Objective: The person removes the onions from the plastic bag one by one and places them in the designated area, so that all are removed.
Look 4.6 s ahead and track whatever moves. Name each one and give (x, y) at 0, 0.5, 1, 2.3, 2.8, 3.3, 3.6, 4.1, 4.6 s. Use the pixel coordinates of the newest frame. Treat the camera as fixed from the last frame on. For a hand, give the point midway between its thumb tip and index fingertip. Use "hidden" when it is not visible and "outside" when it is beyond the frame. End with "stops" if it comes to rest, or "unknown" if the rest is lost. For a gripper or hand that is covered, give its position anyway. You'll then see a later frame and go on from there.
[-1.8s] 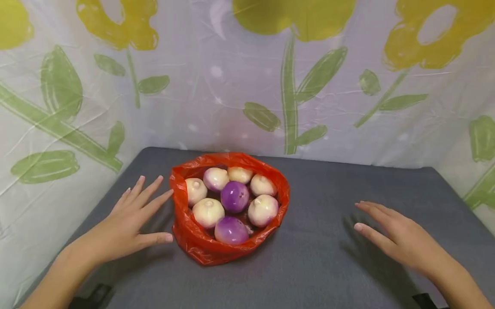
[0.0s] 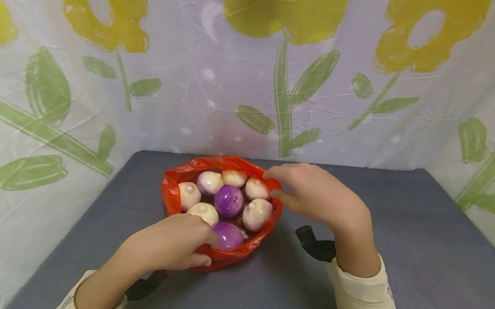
right hand: (265, 192) (259, 202) (254, 204) (248, 214) (250, 215) (248, 213) stops

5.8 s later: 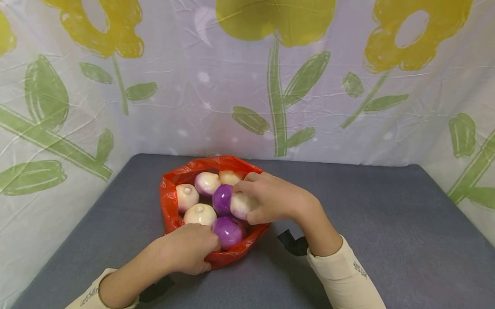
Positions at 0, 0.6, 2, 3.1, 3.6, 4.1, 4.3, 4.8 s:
white and purple peeled onion: (244, 204) (247, 195) (255, 181) (273, 164) (277, 162) (280, 162) (281, 163) (283, 167)
right hand: (237, 205) (240, 197) (249, 182) (265, 166) (269, 163) (271, 163) (273, 163) (276, 165)

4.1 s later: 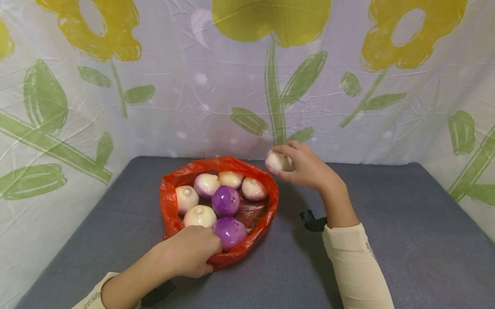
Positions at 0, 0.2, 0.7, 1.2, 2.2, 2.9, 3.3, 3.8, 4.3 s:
white and purple peeled onion: (278, 162) (280, 163) (282, 167) (283, 172) (285, 176) stops
right hand: (270, 163) (272, 164) (275, 165) (275, 170) (277, 173) (279, 171) stops

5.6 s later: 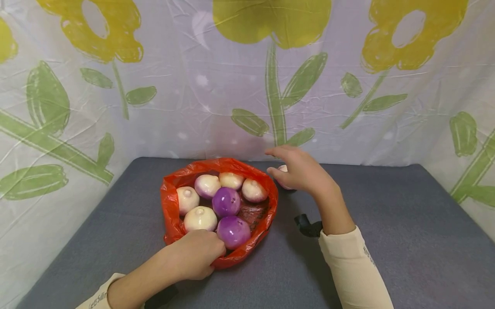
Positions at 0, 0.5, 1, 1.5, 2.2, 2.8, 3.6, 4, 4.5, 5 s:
purple and cream peeled onion: (234, 232) (234, 232) (234, 232) (234, 232) (233, 231) (230, 234) (236, 225) (240, 216) (246, 204) (254, 191)
right hand: (262, 163) (248, 178) (234, 197) (232, 221) (225, 232) (221, 241) (231, 227) (235, 218) (237, 206) (246, 192)

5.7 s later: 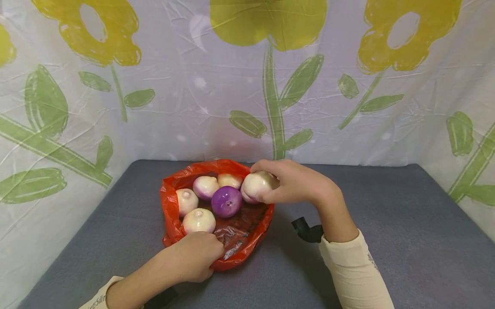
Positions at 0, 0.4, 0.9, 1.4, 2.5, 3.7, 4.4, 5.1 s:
purple and cream peeled onion: (259, 186) (269, 181) (280, 173) (296, 166) (310, 167) (312, 175) stops
right hand: (252, 187) (262, 182) (271, 174) (287, 167) (301, 167) (302, 174) stops

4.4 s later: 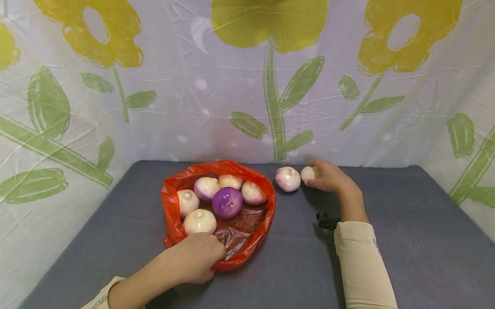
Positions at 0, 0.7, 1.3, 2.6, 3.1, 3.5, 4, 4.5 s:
white and purple peeled onion: (254, 193) (254, 193) (254, 193) (254, 193) (251, 195) (251, 202) stops
right hand: (302, 174) (302, 172) (294, 162) (235, 190) (244, 196) (244, 202) (244, 210) (245, 211)

